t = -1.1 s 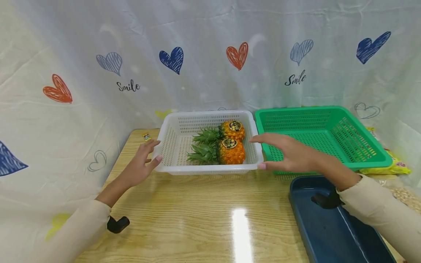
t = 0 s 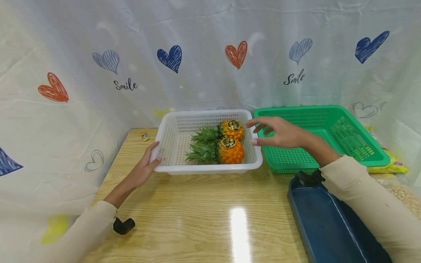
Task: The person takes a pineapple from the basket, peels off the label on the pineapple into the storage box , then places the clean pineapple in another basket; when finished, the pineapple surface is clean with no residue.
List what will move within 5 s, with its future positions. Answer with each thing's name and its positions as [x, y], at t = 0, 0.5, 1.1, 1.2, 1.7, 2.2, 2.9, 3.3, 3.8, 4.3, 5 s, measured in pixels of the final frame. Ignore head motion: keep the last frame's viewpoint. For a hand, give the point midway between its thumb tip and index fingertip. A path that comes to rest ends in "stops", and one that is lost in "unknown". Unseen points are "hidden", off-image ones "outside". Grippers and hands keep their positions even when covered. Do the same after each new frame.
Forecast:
right hand: [247, 134] [238, 129] [232, 122] [231, 121] [229, 118] [223, 122] [222, 127] stops

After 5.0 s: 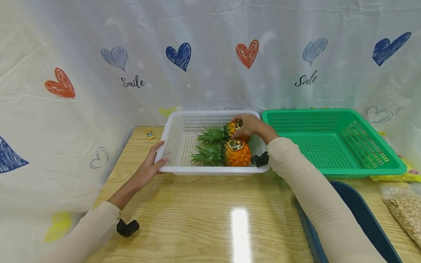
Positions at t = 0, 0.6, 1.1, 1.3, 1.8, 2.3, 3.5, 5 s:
small pineapple with green crown: [231, 131] [231, 132] [231, 131] [232, 129] [234, 125] [235, 122] [239, 137] [241, 197]
round black and yellow label: [239, 125] [239, 125] [239, 123] [239, 121] [243, 116] [246, 114] [252, 126] [258, 184]
right hand: [230, 129] [232, 128] [232, 127] [232, 126] [235, 121] [237, 117] [241, 130] [244, 187]

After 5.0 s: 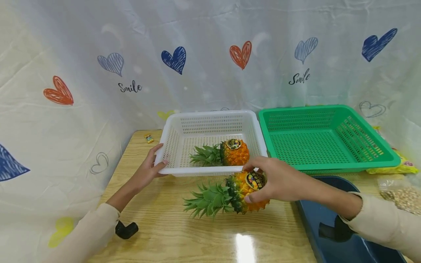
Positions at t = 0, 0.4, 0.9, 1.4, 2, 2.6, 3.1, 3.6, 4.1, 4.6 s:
small pineapple with green crown: [239, 194] [238, 207] [238, 208] [237, 209] [237, 208] stops
round black and yellow label: [255, 180] [254, 195] [251, 197] stops
left hand: [163, 151] [163, 151] [163, 152] [154, 150] [151, 148] [188, 170] [214, 187] [223, 202] stops
right hand: [242, 184] [240, 199] stops

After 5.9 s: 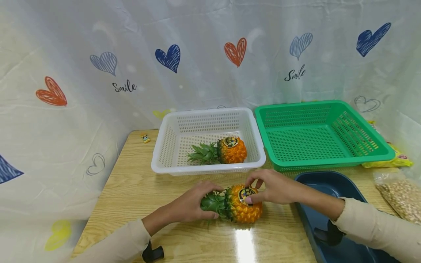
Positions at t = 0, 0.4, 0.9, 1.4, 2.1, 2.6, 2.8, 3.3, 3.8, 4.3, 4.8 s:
round black and yellow label: [248, 195] [248, 196] [248, 196] [247, 188] [271, 189] [283, 190] [285, 190] [299, 192] [307, 195] [309, 194] [304, 194]
right hand: [243, 195] [244, 192] [246, 193] [249, 189] [271, 188] [284, 187] [286, 188] [299, 188] [307, 188] [308, 187] [302, 188]

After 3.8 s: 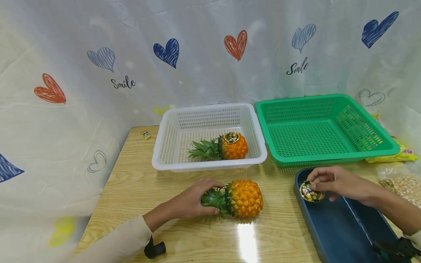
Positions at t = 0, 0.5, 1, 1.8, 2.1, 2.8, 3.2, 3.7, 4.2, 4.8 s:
right hand: [309, 184] [310, 183] [304, 184] [310, 181] [310, 179] [297, 176] [279, 178] [259, 179] [246, 180] [235, 192]

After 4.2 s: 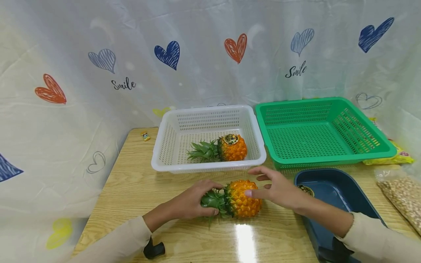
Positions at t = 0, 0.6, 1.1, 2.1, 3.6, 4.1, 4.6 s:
small pineapple with green crown: [235, 199] [234, 199] [234, 198] [244, 194] [279, 169] [290, 151] [302, 134]
left hand: [221, 199] [221, 199] [221, 199] [215, 188] [200, 165] [200, 169] [199, 170]
right hand: [245, 181] [234, 193] [234, 194] [246, 189] [280, 163] [293, 145] [303, 130]

